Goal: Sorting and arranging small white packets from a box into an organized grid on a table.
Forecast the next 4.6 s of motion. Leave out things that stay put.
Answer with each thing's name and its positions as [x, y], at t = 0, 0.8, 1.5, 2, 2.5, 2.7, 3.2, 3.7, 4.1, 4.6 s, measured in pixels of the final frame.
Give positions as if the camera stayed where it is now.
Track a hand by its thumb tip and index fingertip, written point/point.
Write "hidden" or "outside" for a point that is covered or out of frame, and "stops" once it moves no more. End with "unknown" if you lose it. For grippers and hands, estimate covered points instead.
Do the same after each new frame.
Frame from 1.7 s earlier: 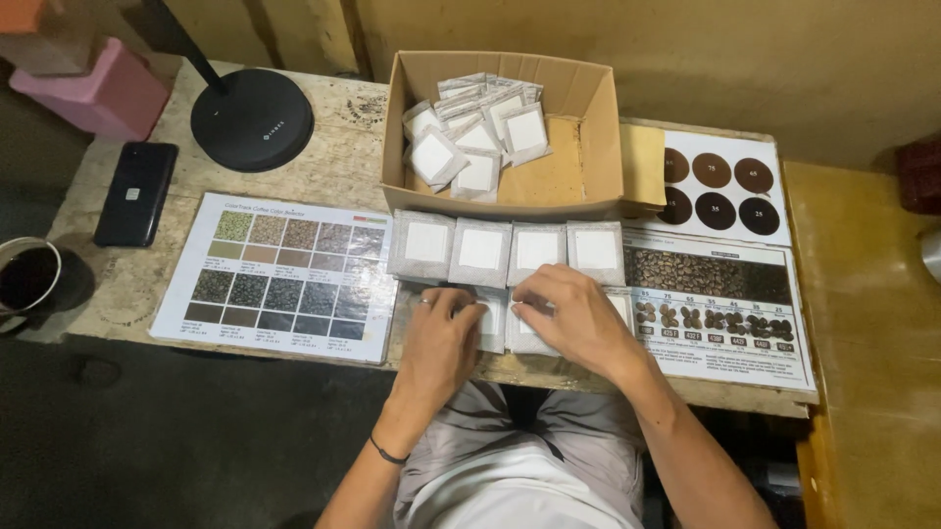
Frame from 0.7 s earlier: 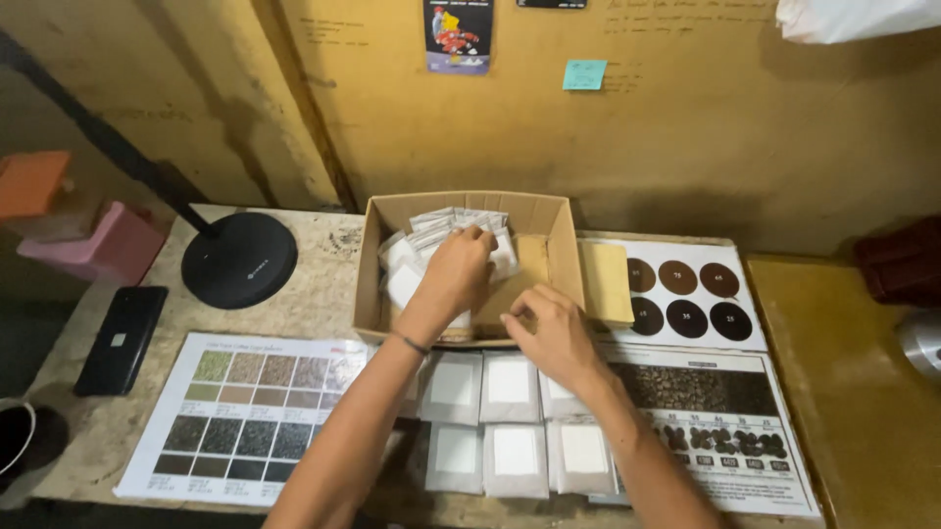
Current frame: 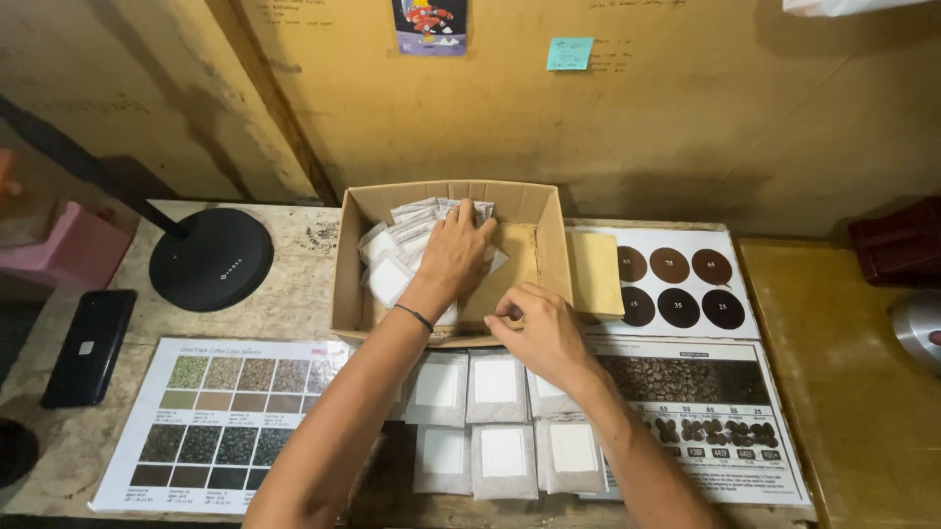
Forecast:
small white packet: [490, 257] [490, 273] [488, 317] [480, 342] [457, 387] [440, 413] [430, 462] [439, 460] [444, 459] [449, 464]
left hand: [485, 264]/[486, 232] [489, 266]/[484, 236] [473, 315]/[467, 312] [467, 354]/[465, 346] [411, 386]/[434, 401] [448, 426]/[437, 425] [416, 474]/[415, 465] [429, 468]/[412, 454] [432, 473]/[414, 451] [450, 481]/[444, 461]
right hand: [490, 319]/[501, 317] [498, 290]/[516, 263] [490, 323]/[499, 310] [480, 361]/[490, 358] [483, 402]/[479, 398] [467, 441]/[453, 438] [458, 470]/[461, 457] [473, 454]/[469, 447] stops

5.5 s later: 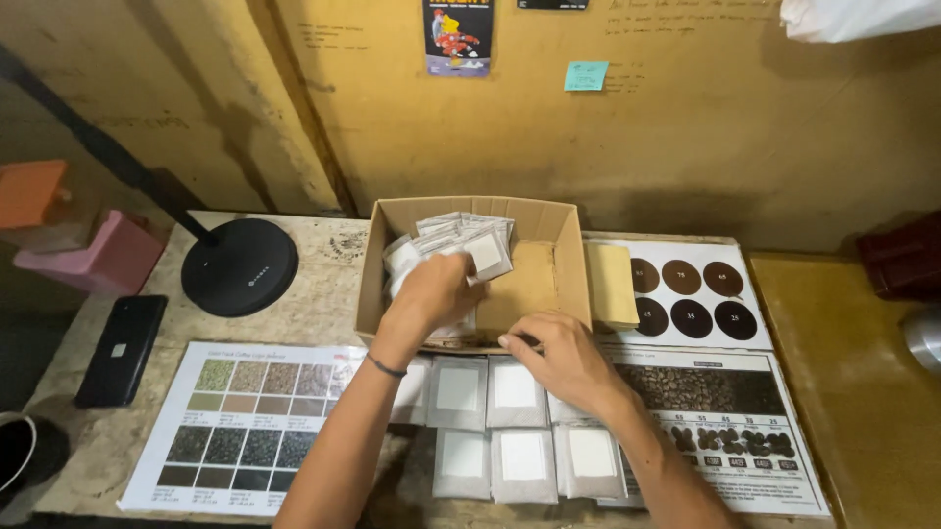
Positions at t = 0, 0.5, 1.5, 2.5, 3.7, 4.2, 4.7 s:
small white packet: [487, 254] [492, 256] [524, 306] [513, 358] [454, 465] stops
left hand: [485, 290]/[471, 281] [477, 261]/[465, 229] [516, 329]/[507, 323] [506, 374]/[498, 368] [445, 478]/[426, 462] [455, 478]/[428, 464] [457, 484]/[450, 462]
right hand: [505, 339]/[508, 344] [506, 338]/[509, 344] [528, 308]/[533, 291] [530, 360]/[528, 358] [504, 450]/[502, 437] [491, 466]/[484, 458] [470, 480]/[478, 472]

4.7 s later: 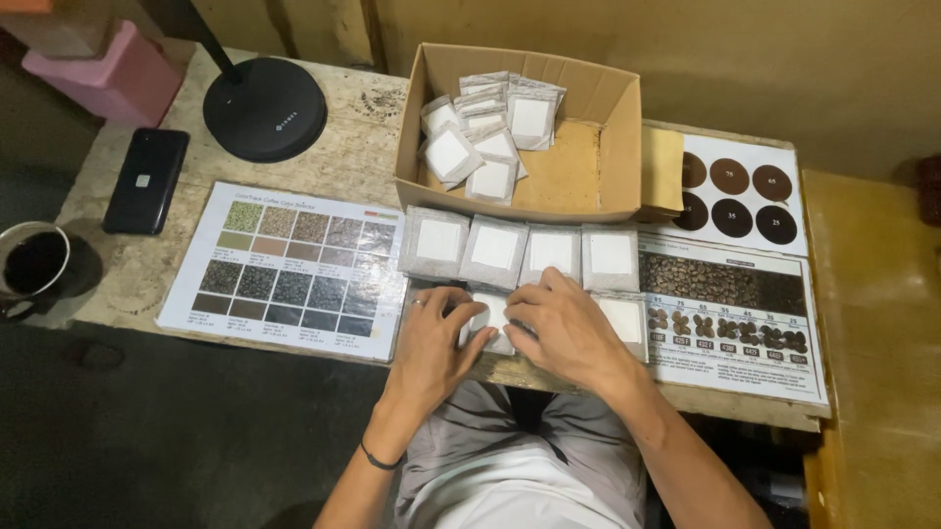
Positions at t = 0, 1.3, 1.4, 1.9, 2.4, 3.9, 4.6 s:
small white packet: [491, 179] [499, 180] [503, 179] [553, 161] [548, 174] [515, 257] [490, 318]
left hand: [489, 330]/[483, 310] [489, 201]/[496, 148] [493, 189]/[500, 156] [545, 145]/[537, 128] [543, 156]/[536, 136] [503, 267]/[496, 261] [476, 319]/[463, 311]
right hand: [502, 327]/[509, 324] [566, 191]/[556, 192] [561, 196]/[551, 197] [557, 163]/[574, 124] [538, 224]/[556, 165] [538, 266]/[553, 244] [550, 302]/[551, 289]

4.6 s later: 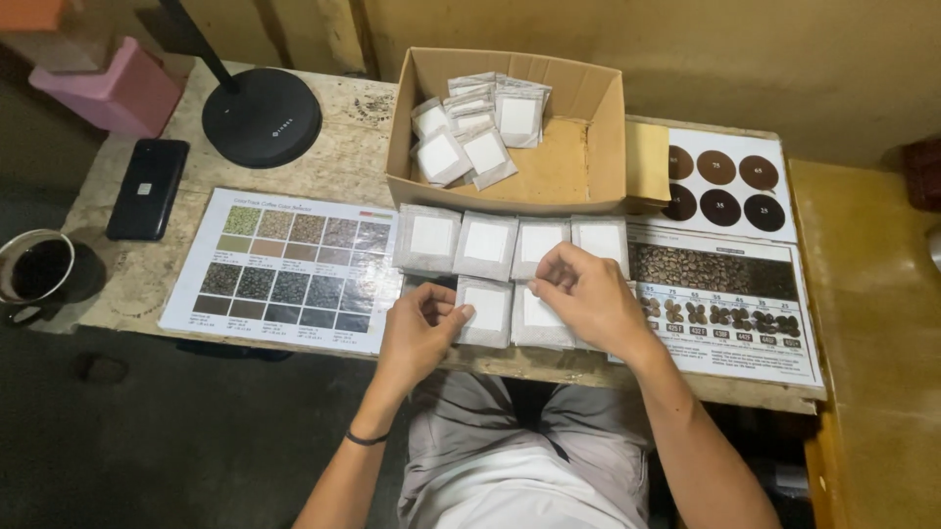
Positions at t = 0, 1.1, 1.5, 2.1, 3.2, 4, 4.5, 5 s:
small white packet: [487, 154] [487, 154] [487, 154] [494, 147] [557, 155] [556, 186] [515, 246] [486, 312]
left hand: [469, 311]/[456, 304] [486, 294]/[482, 288] [497, 175]/[497, 156] [496, 178]/[477, 119] [547, 134]/[543, 146] [549, 194]/[540, 189] [500, 248]/[490, 246] [473, 306]/[463, 296]
right hand: [540, 291]/[541, 278] [500, 300]/[506, 302] [529, 202]/[528, 201] [531, 191]/[535, 199] [553, 157]/[563, 141] [569, 180]/[574, 169] [531, 239]/[537, 234] [513, 284]/[508, 281]

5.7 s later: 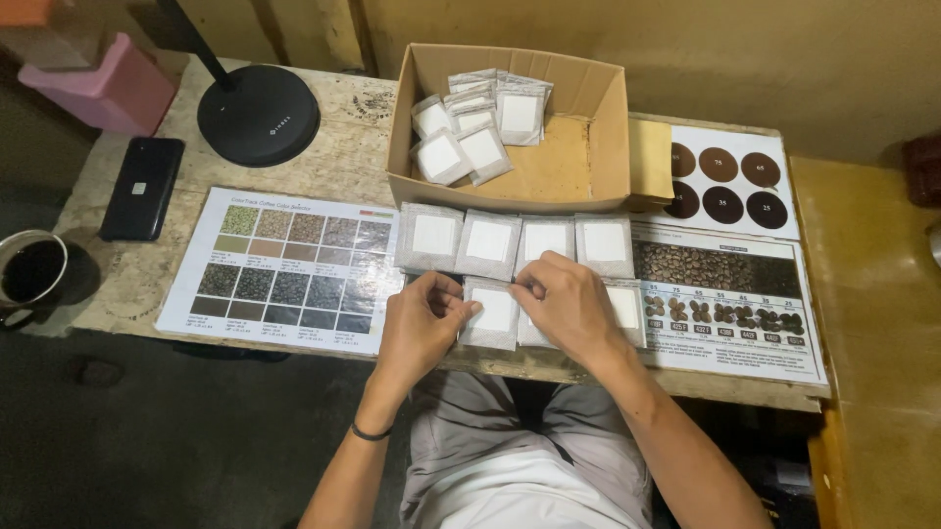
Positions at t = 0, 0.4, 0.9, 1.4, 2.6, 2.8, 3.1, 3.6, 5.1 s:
small white packet: [440, 157] [440, 157] [440, 157] [440, 157] [443, 118] [476, 131] [538, 138] [555, 149] [564, 142]
left hand: [475, 308]/[459, 297] [475, 300]/[458, 293] [498, 326]/[491, 303] [516, 225]/[514, 215] [435, 130]/[425, 112] [480, 128]/[465, 121] [547, 132]/[529, 134] [549, 131]/[545, 133] [541, 137]/[536, 133]
right hand: [518, 291]/[519, 287] [515, 295]/[515, 294] [513, 295]/[516, 293] [551, 209]/[546, 196] [545, 192]/[541, 200] [542, 186]/[538, 191] [549, 160]/[552, 148] [557, 138]/[562, 128] [560, 120]/[567, 123]

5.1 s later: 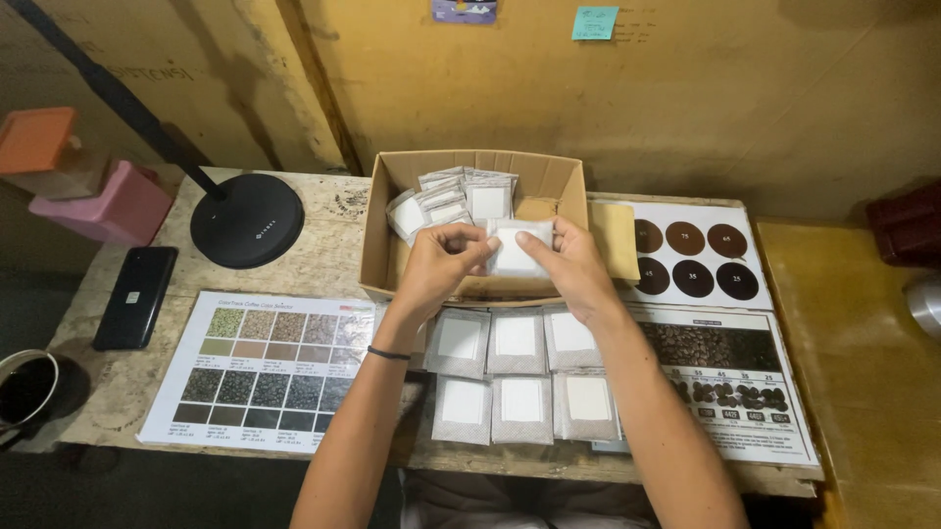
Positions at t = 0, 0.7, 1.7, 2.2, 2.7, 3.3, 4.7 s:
small white packet: [519, 247] [507, 252] [466, 391] [463, 416] [462, 415] [464, 416] [465, 403]
left hand: [497, 244]/[493, 239] [488, 234]/[485, 226] [457, 394]/[451, 385] [455, 420]/[430, 407] [454, 417]/[430, 411] [451, 414]/[443, 404] [459, 243]/[448, 217]
right hand: [512, 231]/[521, 229] [532, 236]/[521, 226] [487, 390]/[490, 364] [504, 403]/[495, 390] [483, 427]/[477, 412] [523, 378]/[510, 375] [509, 249]/[507, 255]

